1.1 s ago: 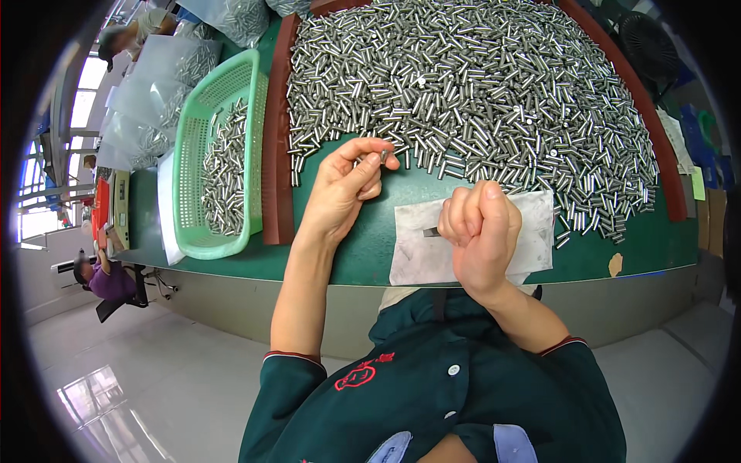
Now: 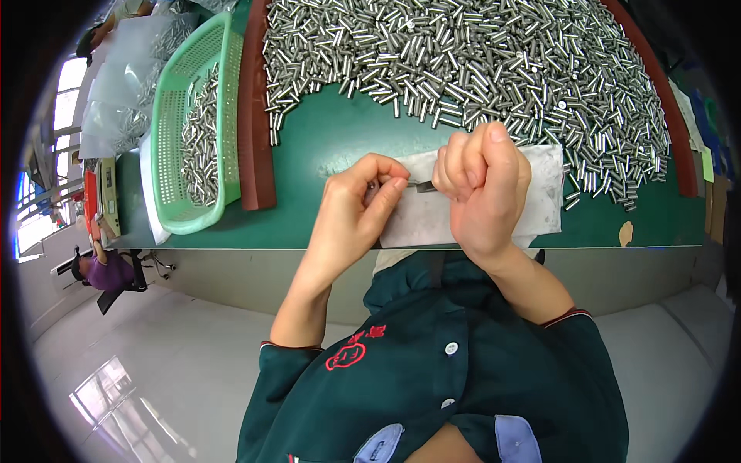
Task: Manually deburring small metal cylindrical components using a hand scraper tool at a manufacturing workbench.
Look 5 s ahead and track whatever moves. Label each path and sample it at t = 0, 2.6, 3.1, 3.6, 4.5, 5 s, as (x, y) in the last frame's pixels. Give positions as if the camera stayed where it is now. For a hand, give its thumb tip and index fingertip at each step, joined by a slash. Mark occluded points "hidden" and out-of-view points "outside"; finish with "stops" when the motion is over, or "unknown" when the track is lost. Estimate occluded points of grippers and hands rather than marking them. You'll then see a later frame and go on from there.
small steel pin: hidden (396, 115) (382, 110) (389, 117) (414, 188) (416, 187)
left hand: (400, 184)/(398, 180) (385, 116)/(390, 104) (372, 116)/(374, 118) (379, 121)/(389, 111) (405, 196)/(395, 194) (404, 196)/(396, 192)

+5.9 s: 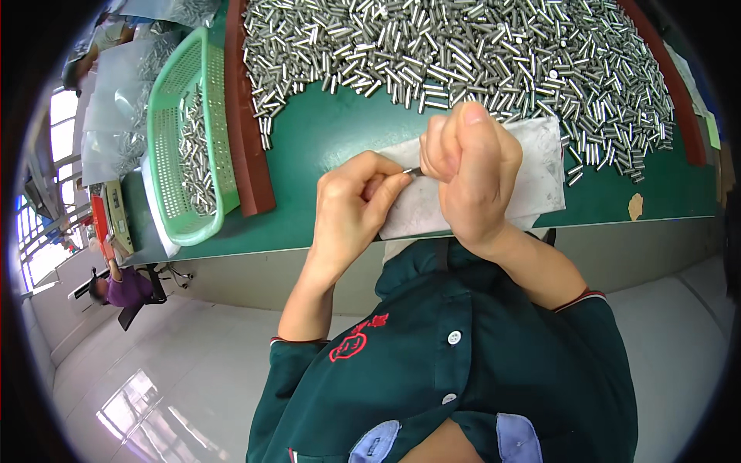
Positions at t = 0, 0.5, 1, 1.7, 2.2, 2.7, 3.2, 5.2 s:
small steel pin: (408, 171) (371, 146) (324, 133) hidden hidden hidden hidden hidden
small steel pin: hidden hidden hidden (375, 114) (350, 142) (335, 148) hidden hidden
left hand: (398, 180)/(388, 181) (355, 141)/(376, 127) (358, 108)/(357, 118) (370, 123)/(363, 117) (337, 135)/(356, 140) (323, 131)/(344, 135) (378, 94)/(364, 90) (326, 106)/(338, 126)

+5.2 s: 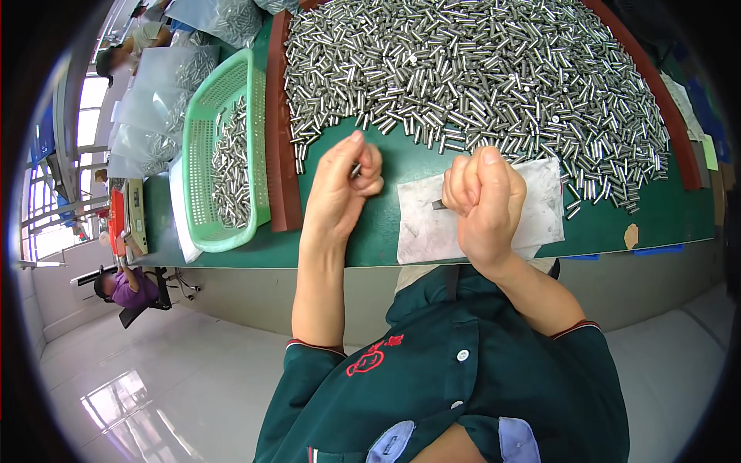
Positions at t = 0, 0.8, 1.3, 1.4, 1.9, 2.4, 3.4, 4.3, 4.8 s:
pair of steel pins: hidden hidden (396, 138) (396, 138) (394, 137) (382, 152) (376, 172) hidden hidden
left hand: (359, 140)/(368, 158) (391, 133)/(385, 128) (395, 145)/(394, 136) (395, 144)/(394, 135) (393, 144)/(392, 135) (376, 153)/(380, 157) (372, 155)/(386, 168) (416, 202)/(410, 199) (416, 202)/(411, 200)

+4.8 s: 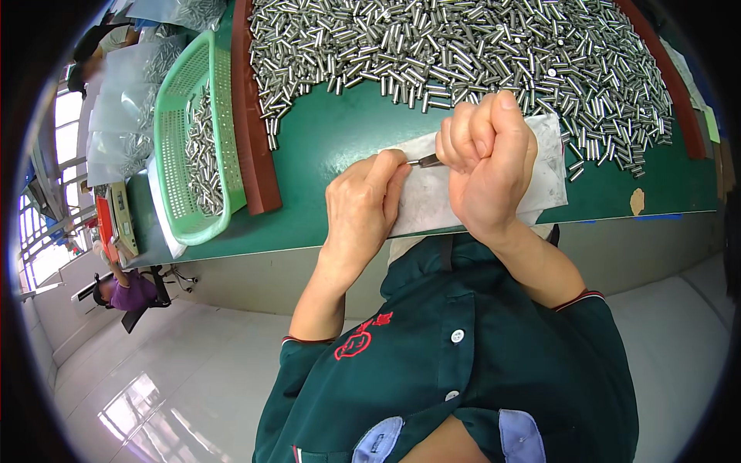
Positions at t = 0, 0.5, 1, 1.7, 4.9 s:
small steel pin: (412, 162) (412, 163) (414, 162) (372, 126) hidden
left hand: (400, 168)/(395, 166) (400, 168)/(394, 168) (401, 170)/(393, 174) (358, 124)/(371, 114) (373, 99)/(377, 85)
right hand: (505, 96)/(487, 148) (504, 96)/(486, 148) (464, 113)/(454, 163) (464, 114)/(457, 164) (464, 115)/(465, 162)

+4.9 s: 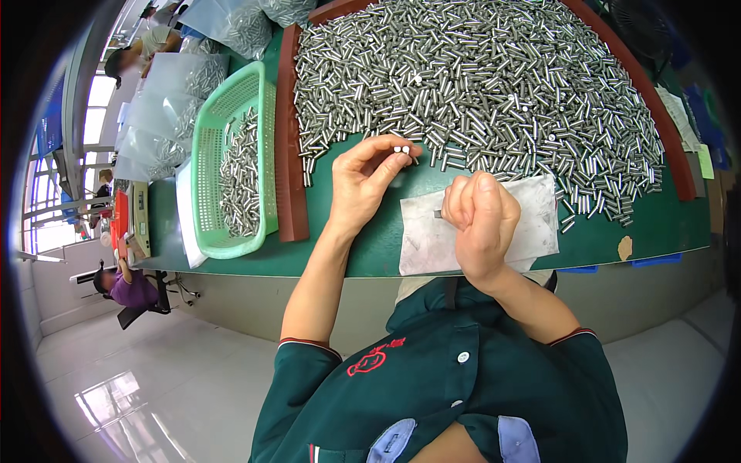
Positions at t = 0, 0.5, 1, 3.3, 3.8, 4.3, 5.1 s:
pair of steel pins: (402, 149) (391, 147) (384, 147) hidden hidden hidden hidden
left hand: (402, 157)/(407, 145) (381, 143)/(402, 139) (372, 144)/(398, 137) (403, 159)/(406, 148) (386, 185)/(394, 170) (335, 262)/(340, 246) (298, 291)/(295, 298)
right hand: (475, 179)/(472, 217) (484, 179)/(471, 218) (478, 179)/(473, 219) (484, 178)/(472, 219) (486, 180)/(474, 220) (499, 167)/(484, 210) (498, 159)/(488, 203)

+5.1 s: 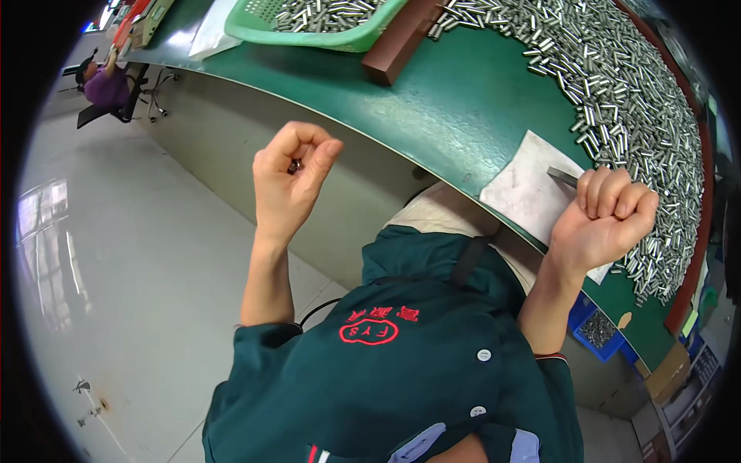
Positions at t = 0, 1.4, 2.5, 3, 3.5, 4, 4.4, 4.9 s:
metal hand scraper: (563, 177) (585, 180) (587, 181) (587, 181) (587, 181) (587, 181) (586, 182) hidden
small steel pin: hidden (578, 90) (578, 97) (573, 97) (536, 70) hidden hidden hidden
left hand: (336, 141)/(323, 146) (574, 89)/(575, 89) (574, 92)/(577, 97) (575, 87)/(582, 99) (556, 53)/(557, 64) (566, 88)/(564, 85) (574, 88)/(574, 80) (574, 89)/(577, 89)
right hand: (652, 194)/(621, 215) (625, 197)/(593, 221) unknown

